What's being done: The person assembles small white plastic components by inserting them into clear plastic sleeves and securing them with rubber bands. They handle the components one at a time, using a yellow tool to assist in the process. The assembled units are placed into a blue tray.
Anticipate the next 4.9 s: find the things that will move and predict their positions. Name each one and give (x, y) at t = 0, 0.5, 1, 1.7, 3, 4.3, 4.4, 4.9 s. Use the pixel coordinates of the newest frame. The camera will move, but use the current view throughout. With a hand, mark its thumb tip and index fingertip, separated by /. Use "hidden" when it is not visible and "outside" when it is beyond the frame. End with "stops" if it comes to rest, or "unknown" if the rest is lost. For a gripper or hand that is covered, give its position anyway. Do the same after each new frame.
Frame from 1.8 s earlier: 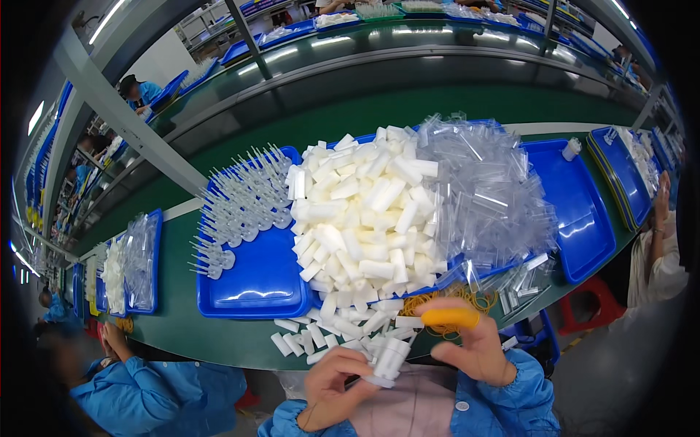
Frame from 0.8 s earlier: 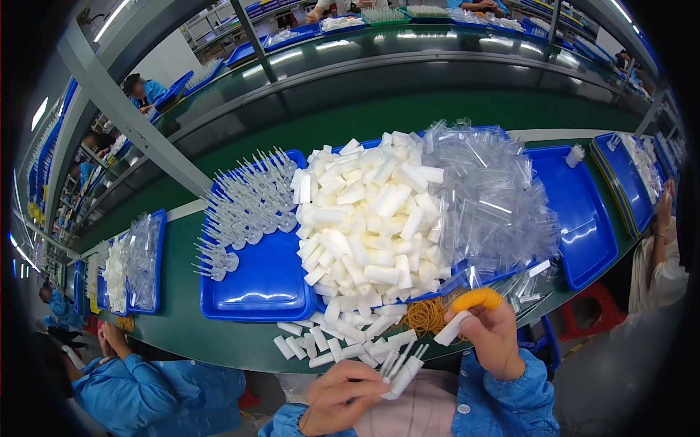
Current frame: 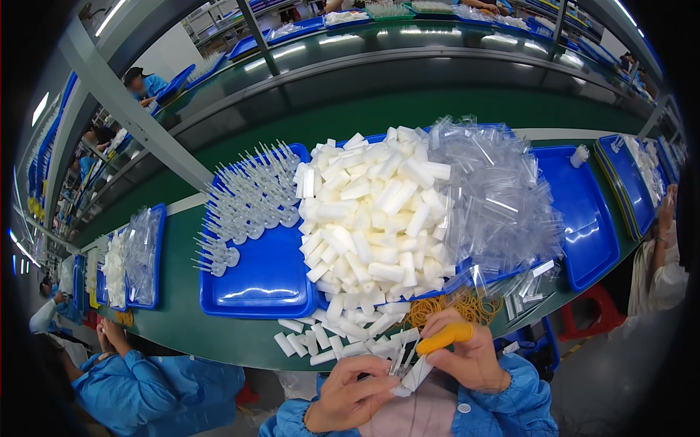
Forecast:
white plastic pronged holder: (404, 377) (343, 346) (335, 344) (402, 380) (405, 363) (330, 346) (331, 347) (389, 373)
white foam piece: hidden (395, 342) (399, 341) (431, 349) (414, 358) hidden hidden hidden
left hand: (393, 391)/(390, 383) (339, 364)/(326, 352) (324, 361)/(317, 348) (389, 400)/(396, 394) (394, 388)/(392, 359) (331, 366)/(308, 361) (330, 366)/(309, 359) (369, 388)/(369, 382)
right hand: (426, 357)/(428, 344) (409, 358)/(404, 335) (413, 347)/(411, 334) (442, 331)/(433, 330) (421, 347)/(419, 339) (411, 326)/(396, 312) (410, 324)/(400, 312) (453, 304)/(449, 291)

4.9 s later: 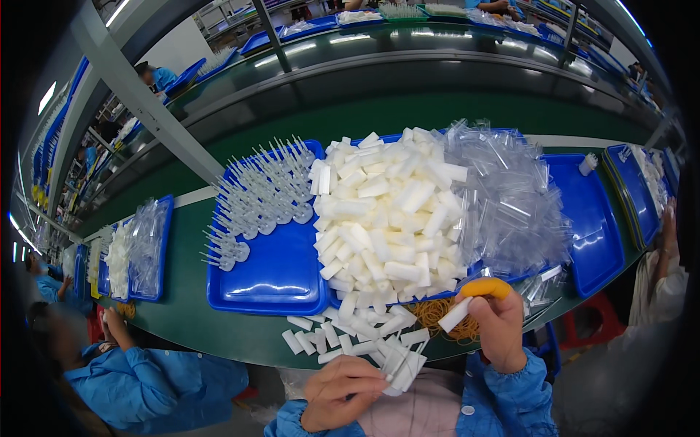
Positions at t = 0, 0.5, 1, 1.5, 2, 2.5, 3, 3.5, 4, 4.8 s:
white plastic pronged holder: (400, 373) (415, 374) (410, 371) (400, 366) (356, 348) (407, 373) (411, 376) (418, 368) (391, 354) (400, 347)
white foam piece: (455, 315) (449, 327) (420, 369) hidden hidden hidden hidden hidden hidden hidden
white foam piece: hidden hidden hidden hidden (397, 326) (439, 331) (421, 377) (426, 371) hidden hidden
left hand: (379, 387)/(380, 382) (390, 400)/(409, 391) (399, 388)/(398, 375) (381, 381)/(374, 362) (346, 365)/(336, 352) (387, 394)/(404, 388) (395, 394)/(401, 383) (403, 389)/(400, 351) (387, 376)/(372, 336) (391, 375)/(378, 330)
right hand: (467, 305)/(463, 292) (459, 313)/(454, 294) (426, 361)/(427, 346) (424, 347)/(425, 319) (411, 331)/(411, 320) (450, 316)/(439, 305) (422, 366)/(422, 355) (425, 360)/(428, 349) (477, 314)/(482, 297) (491, 305)/(493, 290)

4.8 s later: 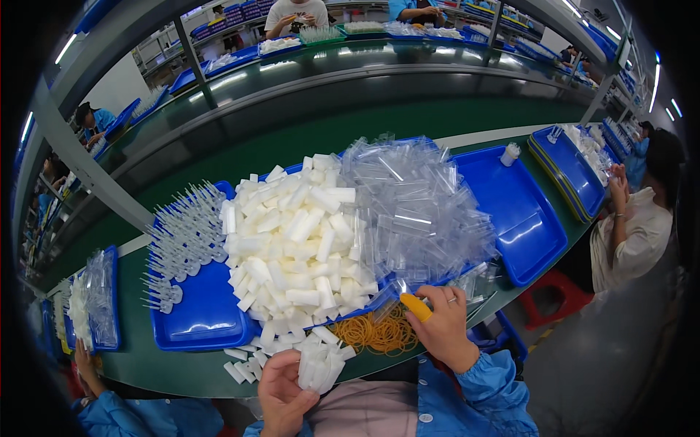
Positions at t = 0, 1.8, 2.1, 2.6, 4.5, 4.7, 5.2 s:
white plastic pronged holder: (319, 367) (361, 382) (362, 385) (355, 370) (335, 367) (334, 367) (360, 371)
left hand: (316, 393)/(295, 353) (356, 405)/(353, 379) (355, 406)/(352, 381) (344, 393)/(330, 358) (327, 395)/(308, 363) (325, 393)/(308, 364) (353, 396)/(332, 360)
right hand: (413, 314)/(409, 300) (406, 364)/(407, 345) (401, 369)/(400, 348) (396, 366)/(400, 345) (432, 315)/(426, 305) (432, 313)/(426, 299) (429, 345)/(425, 320)

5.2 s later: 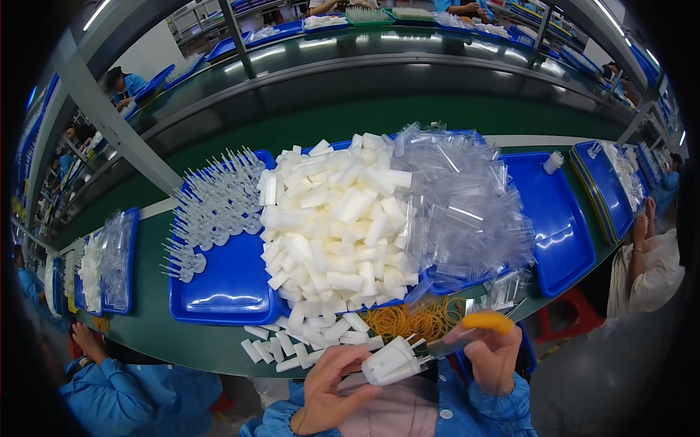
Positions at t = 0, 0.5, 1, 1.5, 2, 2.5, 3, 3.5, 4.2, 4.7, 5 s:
white plastic pronged holder: (390, 364) (396, 367) (400, 369) (403, 375) (394, 360) (396, 369) (367, 356) (363, 356) (392, 371) (387, 368) (394, 372)
clear plastic sleeve: (452, 342) (454, 338) (439, 353) (441, 363) (435, 353) (410, 371) (376, 367) (372, 365) hidden hidden hidden
clear plastic sleeve: hidden hidden hidden hidden hidden hidden hidden hidden (434, 348) (422, 361) (427, 365)
left hand: (379, 389)/(364, 350) (387, 394)/(377, 359) (386, 398)/(390, 361) (388, 406)/(402, 374) (382, 386)/(372, 355) (383, 394)/(373, 363) (355, 380)/(344, 349) (349, 380)/(336, 349) (381, 398)/(368, 368) (379, 393)/(372, 361) (386, 403)/(388, 371)
right hand: (464, 345)/(465, 319) (465, 342)/(470, 314) (455, 354)/(455, 326) (455, 370)/(460, 336) (445, 359)/(451, 331) (426, 379)/(429, 361) (432, 324)/(426, 309) (435, 315)/(430, 302) (440, 359)/(446, 320) (442, 362)/(444, 327) (446, 368)/(451, 332)

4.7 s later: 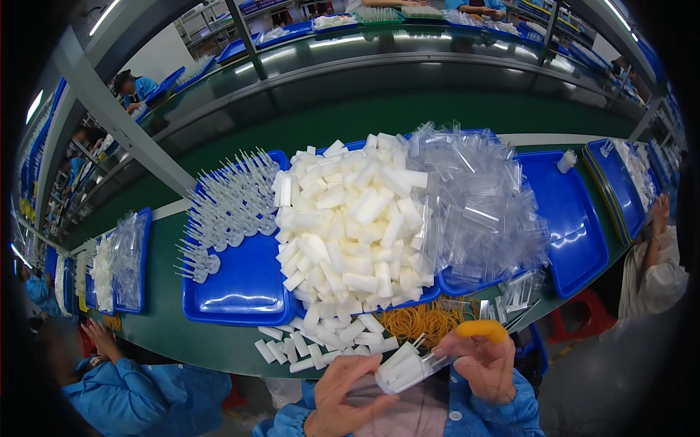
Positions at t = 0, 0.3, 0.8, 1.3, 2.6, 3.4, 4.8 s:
white plastic pronged holder: (401, 370) (408, 374) (415, 385) (412, 379) (404, 364) (408, 376) (394, 356)
clear plastic sleeve: (436, 363) (441, 367) (446, 381) (440, 371) (426, 374) (428, 382) (402, 366)
left hand: (393, 395)/(386, 363) (398, 405)/(402, 373) (405, 414)/(417, 387) (401, 410)/(410, 381) (391, 389)/(384, 356) (394, 400)/(387, 368) (378, 381)/(370, 350)
right hand: (456, 365)/(459, 330) (460, 370)/(466, 334) (459, 388)/(459, 358) (456, 360)/(454, 338) (454, 376)/(457, 363) (447, 388)/(457, 372) (467, 318)/(473, 307)

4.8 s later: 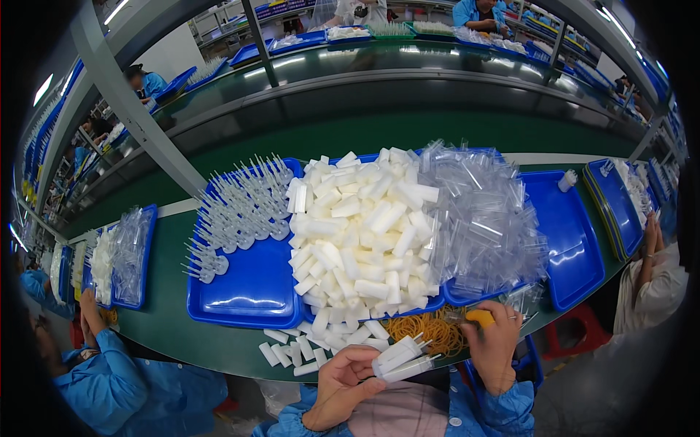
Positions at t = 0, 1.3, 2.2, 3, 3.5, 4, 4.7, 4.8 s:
white plastic pronged holder: (399, 361) (416, 371) (411, 362) (412, 384) (411, 371) (399, 364) stops
clear plastic sleeve: hidden (455, 362) (434, 367) (424, 387) (420, 380) (407, 374) stops
left hand: (383, 384)/(376, 354) (402, 399)/(394, 377) (398, 385)/(393, 359) (399, 408)/(393, 378) (396, 393)/(389, 365) (386, 387)/(373, 358) stops
right hand: (469, 328)/(475, 317) (475, 355)/(472, 344) (460, 362)/(464, 348) (431, 399)/(447, 375) (436, 382)/(442, 360) (481, 326)/(494, 313) stops

